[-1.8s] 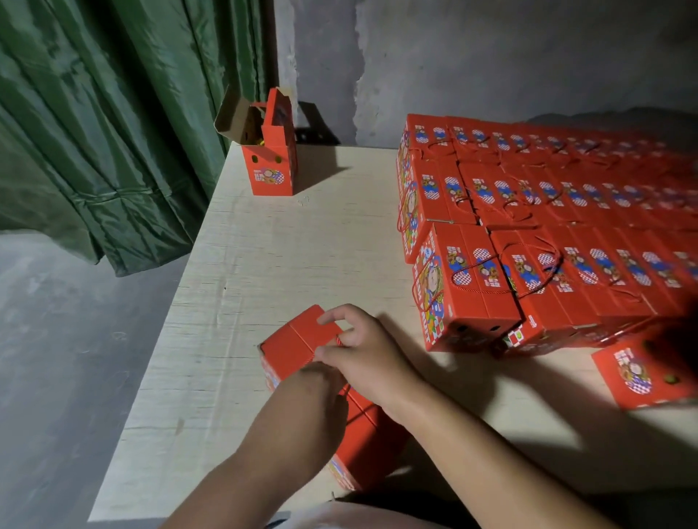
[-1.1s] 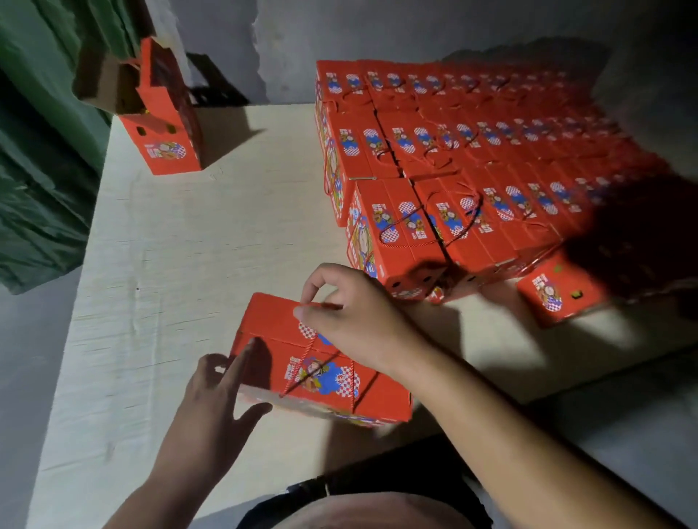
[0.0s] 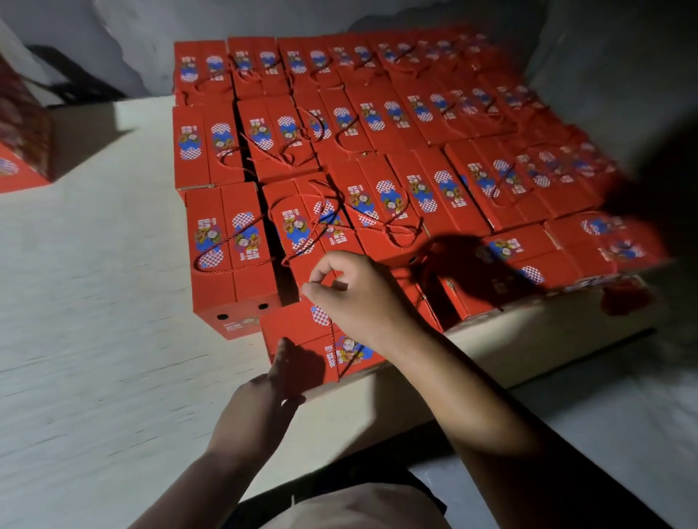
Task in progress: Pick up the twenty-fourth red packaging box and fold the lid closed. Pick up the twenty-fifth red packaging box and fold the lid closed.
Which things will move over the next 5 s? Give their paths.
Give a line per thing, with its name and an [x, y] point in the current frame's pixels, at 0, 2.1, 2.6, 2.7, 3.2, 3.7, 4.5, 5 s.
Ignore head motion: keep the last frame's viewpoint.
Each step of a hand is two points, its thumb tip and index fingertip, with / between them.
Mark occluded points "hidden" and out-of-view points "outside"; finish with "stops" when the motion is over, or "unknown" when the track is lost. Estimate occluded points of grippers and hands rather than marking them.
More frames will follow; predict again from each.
red fruit gift box with cord handles: [20, 136] [20, 136] [20, 136] hidden hidden hidden outside outside

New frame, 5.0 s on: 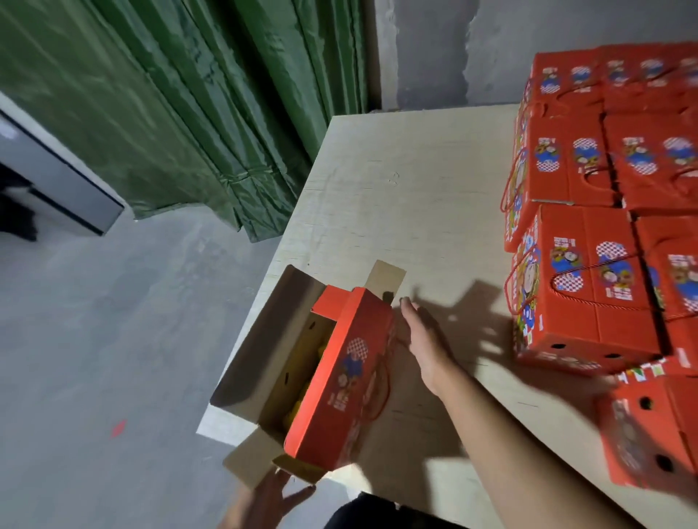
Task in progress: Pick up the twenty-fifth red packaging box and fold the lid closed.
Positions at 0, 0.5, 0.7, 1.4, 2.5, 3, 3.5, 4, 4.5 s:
red fruit gift box with cord handles: [340, 338] [329, 415] [347, 411] [388, 390] [371, 402] [374, 401] [380, 393] stops
right hand: [403, 298]/[396, 299] [420, 359]/[423, 367] [445, 391]/[462, 422] [470, 446]/[483, 413] [468, 446]/[454, 412] [447, 463]/[452, 409] [455, 394]/[461, 380] [453, 392]/[454, 373] [425, 430]/[443, 370]

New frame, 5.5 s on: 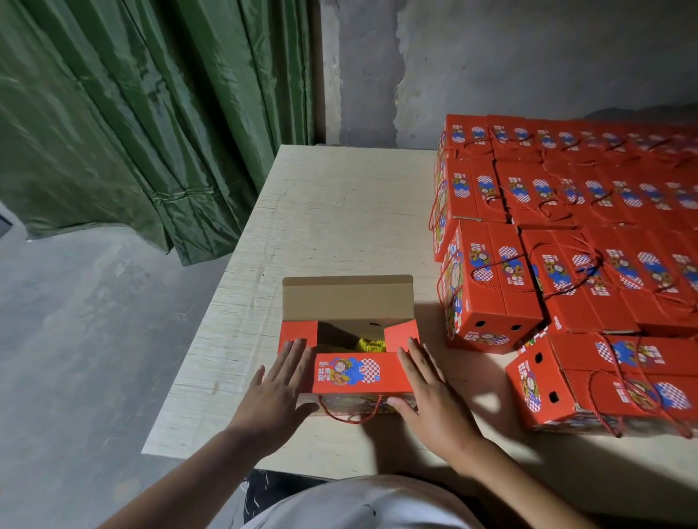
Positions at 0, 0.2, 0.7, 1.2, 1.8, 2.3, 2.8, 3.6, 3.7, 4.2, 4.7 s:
left hand: [321, 399]/[308, 345] [325, 396]/[307, 344] [290, 362]/[301, 360] [295, 360]/[301, 364] [301, 351]/[301, 352] [299, 349]/[280, 318] [295, 353]/[291, 315] [281, 366]/[290, 329] [289, 362]/[289, 325] [310, 354]/[294, 324] [327, 358]/[311, 309]
right hand: [389, 395]/[403, 346] [388, 398]/[404, 347] [416, 349]/[408, 336] [362, 347]/[389, 354] [399, 338]/[420, 306] [402, 340]/[420, 324] [400, 345]/[411, 310] [402, 362]/[402, 322] [399, 364]/[402, 321] [393, 346]/[399, 328] [378, 354]/[386, 309]

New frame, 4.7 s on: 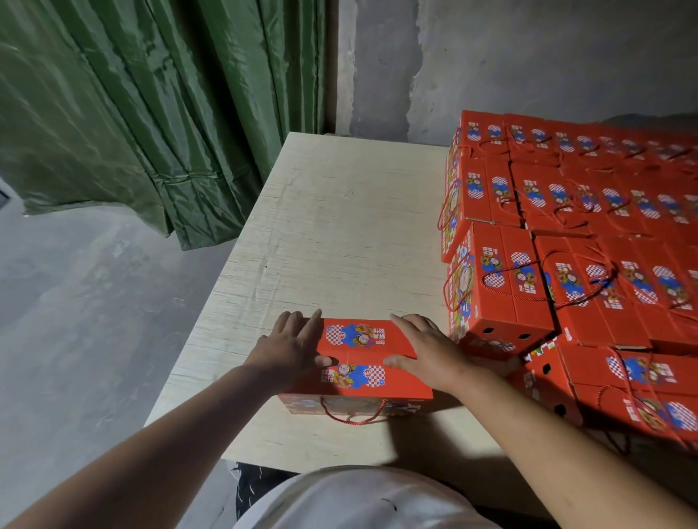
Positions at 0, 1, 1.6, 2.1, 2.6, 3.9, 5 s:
left hand: [331, 358]/[317, 307] [335, 351]/[317, 315] [335, 348]/[317, 312] [351, 352]/[315, 321] [340, 344]/[314, 314] [306, 338]/[296, 320] [301, 355]/[293, 352]
right hand: [384, 357]/[394, 310] [381, 349]/[393, 309] [381, 347]/[393, 309] [379, 349]/[393, 310] [377, 346]/[393, 313] [397, 337]/[392, 314] [389, 369]/[400, 372]

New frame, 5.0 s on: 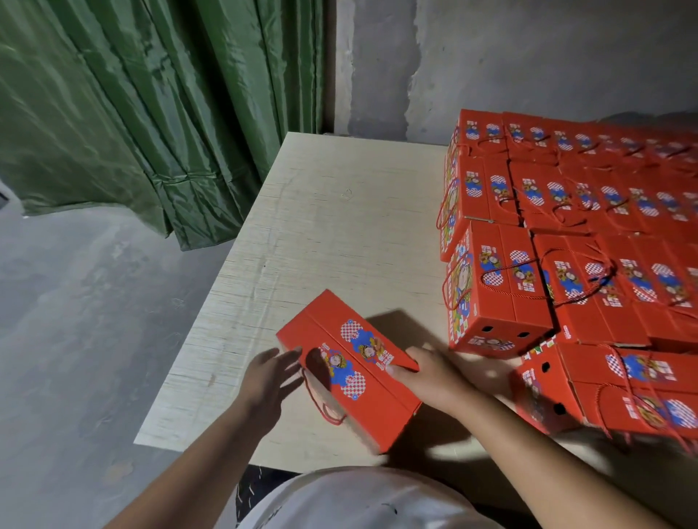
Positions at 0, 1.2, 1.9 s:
red fruit gift box with cord handles: [351, 369] [340, 383] [347, 386]
left hand: [299, 355]/[292, 352] [304, 332]/[309, 349] [307, 300]/[317, 319]
right hand: [388, 368]/[399, 371] [382, 328]/[376, 363] [393, 294]/[383, 327]

